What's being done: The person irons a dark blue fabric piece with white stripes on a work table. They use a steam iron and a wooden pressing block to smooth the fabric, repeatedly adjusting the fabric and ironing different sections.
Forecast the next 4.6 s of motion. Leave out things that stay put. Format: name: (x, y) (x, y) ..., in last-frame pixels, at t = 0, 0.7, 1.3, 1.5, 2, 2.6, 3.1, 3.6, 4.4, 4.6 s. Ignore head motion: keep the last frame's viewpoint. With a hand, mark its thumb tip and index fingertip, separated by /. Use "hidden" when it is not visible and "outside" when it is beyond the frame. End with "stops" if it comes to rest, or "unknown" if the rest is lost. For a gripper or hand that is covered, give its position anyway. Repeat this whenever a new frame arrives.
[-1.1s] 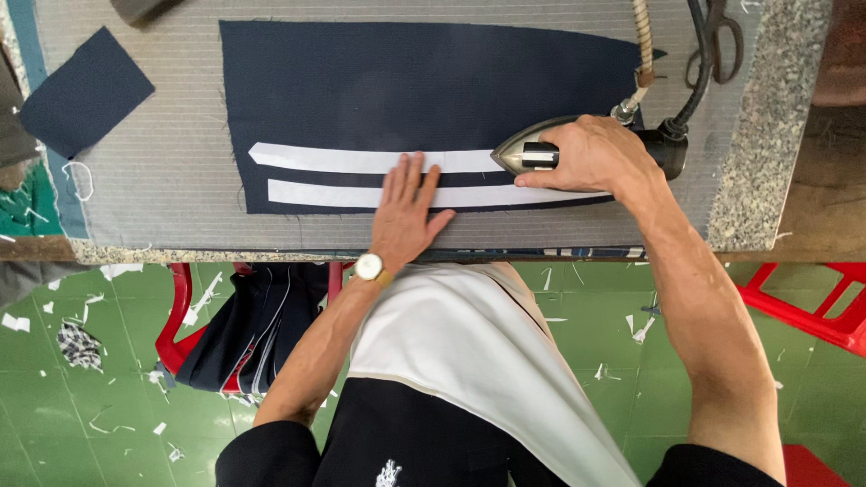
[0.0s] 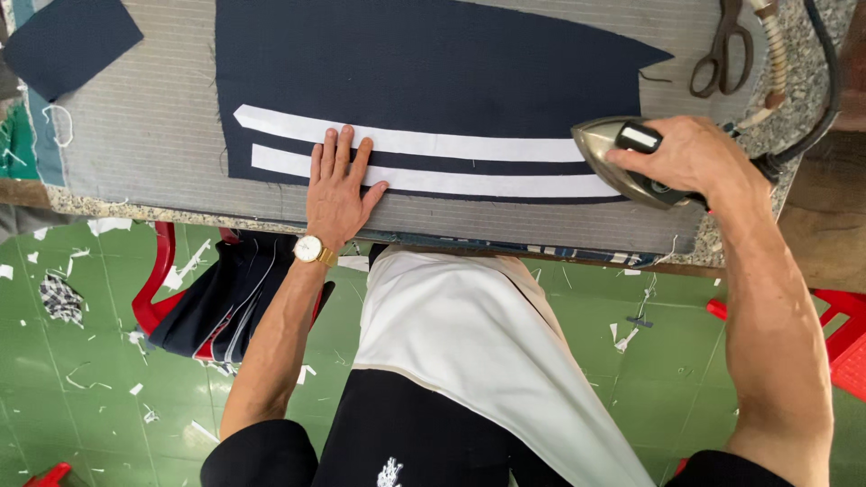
metal steam iron with black handle: (652, 165) (610, 160) (483, 134) (488, 138) (606, 155) (595, 163) (462, 146) (436, 143) (391, 134) (362, 127)
left hand: (387, 182)/(368, 137) (382, 181)/(365, 138) (379, 181)/(361, 136) (371, 175)/(353, 132) (368, 177)/(351, 134) (363, 183)/(343, 137) (361, 186)/(342, 137) (335, 180)/(310, 132) (328, 184)/(307, 134) (319, 182)/(293, 133)
right hand: (609, 155)/(636, 162) (557, 172)/(588, 133) (413, 157)/(438, 143) (415, 158)/(446, 150) (561, 146)/(583, 137) (549, 169)/(571, 150) (398, 170)/(425, 153) (374, 166)/(401, 149) (333, 162)/(354, 143) (304, 154)/(324, 135)

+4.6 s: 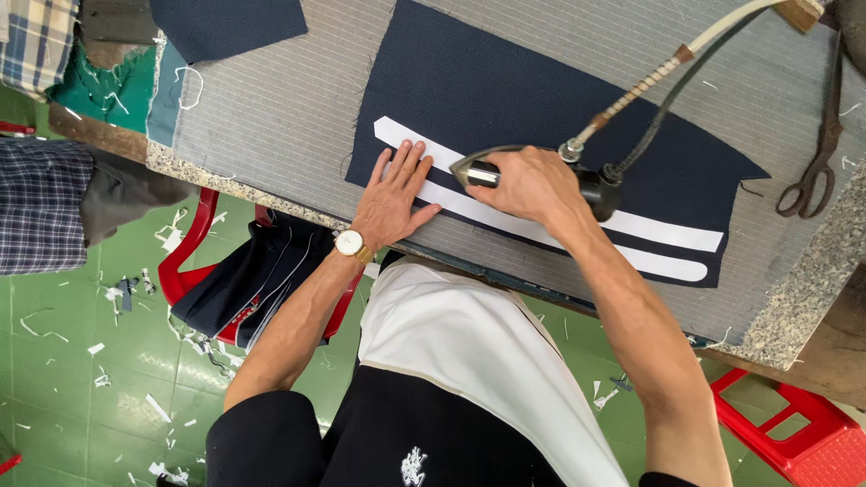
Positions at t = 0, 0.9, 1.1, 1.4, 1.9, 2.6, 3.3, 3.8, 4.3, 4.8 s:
metal steam iron with black handle: (533, 180) (463, 150) (461, 147) (457, 146) (436, 135) (393, 116) (427, 142) (605, 227) (750, 263) (711, 246)
left hand: (444, 208)/(433, 158) (379, 123)/(371, 129) (380, 125)/(370, 131) (377, 122)/(369, 127) (314, 126)/(302, 115) (272, 127)/(262, 107) (259, 142)/(244, 123) (273, 142)/(250, 124) (283, 139)/(259, 121) (280, 139)/(257, 123)
right hand: (473, 189)/(485, 174) (400, 149)/(420, 143) (394, 146)/(418, 142) (389, 146)/(417, 145) (369, 132)/(398, 129) (318, 123)/(350, 84) (358, 124)/(395, 121) (557, 214)/(583, 221) (739, 237)/(758, 255) (669, 249)/(681, 243)

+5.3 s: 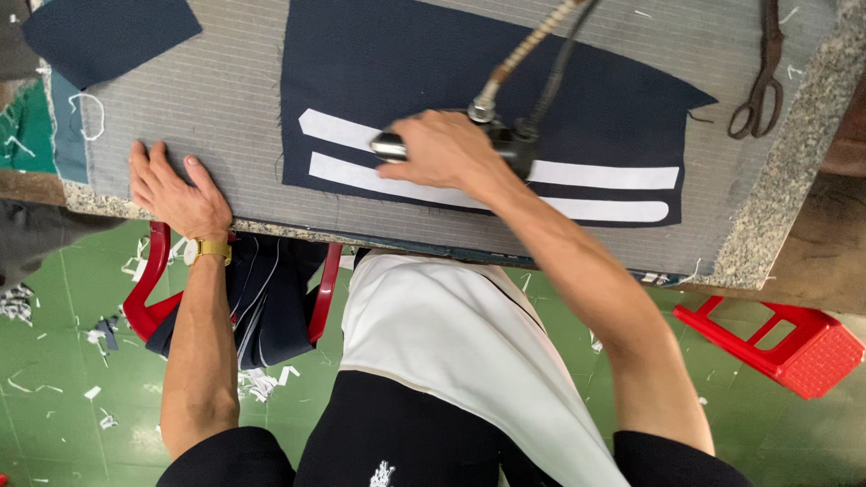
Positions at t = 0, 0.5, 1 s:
metal steam iron with black handle: (452, 147) (367, 117) (541, 174)
left hand: (188, 157)/(161, 144) (188, 158)/(162, 143) (243, 157)/(198, 134)
right hand: (380, 175)/(397, 145) (282, 134)/(328, 116) (478, 167)/(492, 169)

